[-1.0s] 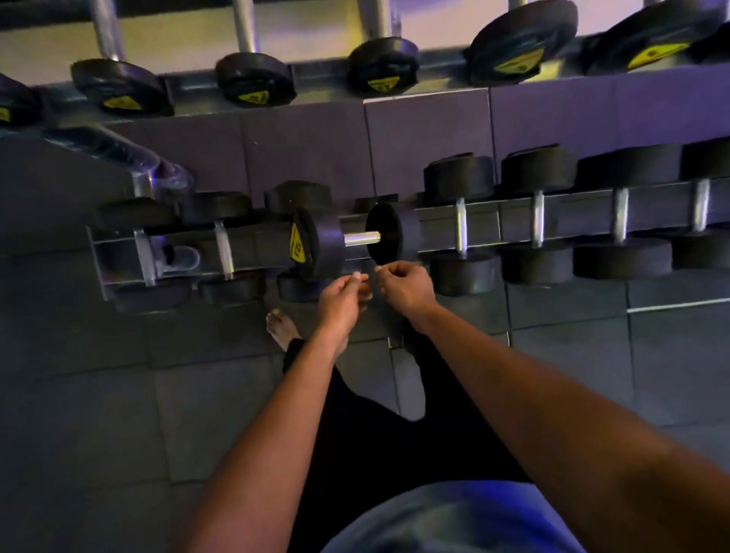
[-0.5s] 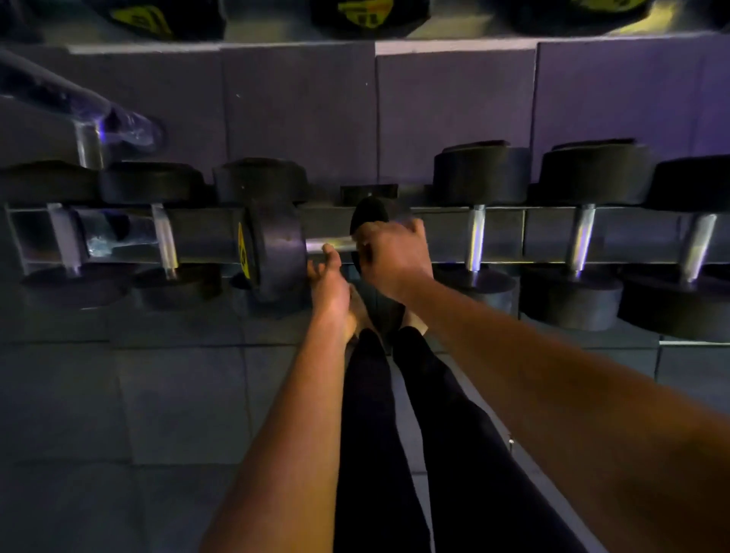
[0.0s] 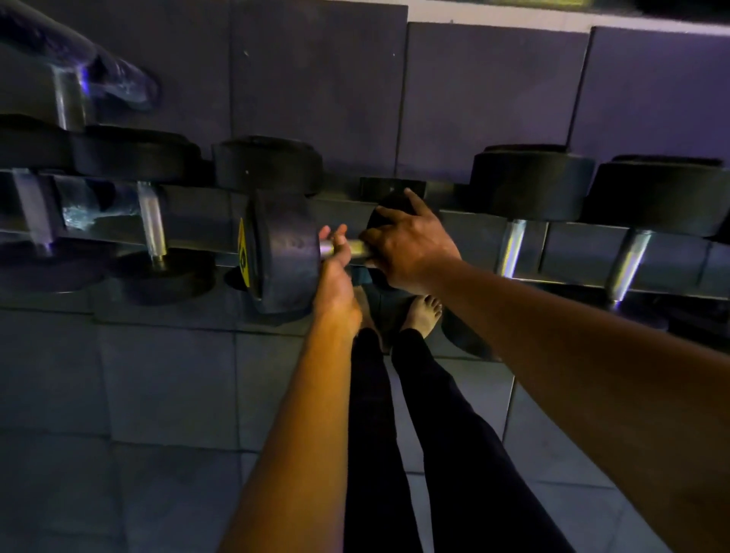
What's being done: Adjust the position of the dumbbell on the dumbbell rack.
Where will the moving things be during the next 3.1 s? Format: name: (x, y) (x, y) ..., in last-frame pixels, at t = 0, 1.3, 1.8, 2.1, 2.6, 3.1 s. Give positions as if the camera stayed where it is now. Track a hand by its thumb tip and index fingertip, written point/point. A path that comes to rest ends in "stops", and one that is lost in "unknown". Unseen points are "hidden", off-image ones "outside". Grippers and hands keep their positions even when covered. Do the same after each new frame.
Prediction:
black 12.5 dumbbell with yellow label: (340, 249) (404, 204) (402, 224) (401, 236) (399, 255) (389, 246)
left hand: (346, 241)/(341, 230) (429, 205)/(413, 200) unknown
right hand: (371, 265)/(362, 235) (416, 243)/(418, 226) unknown

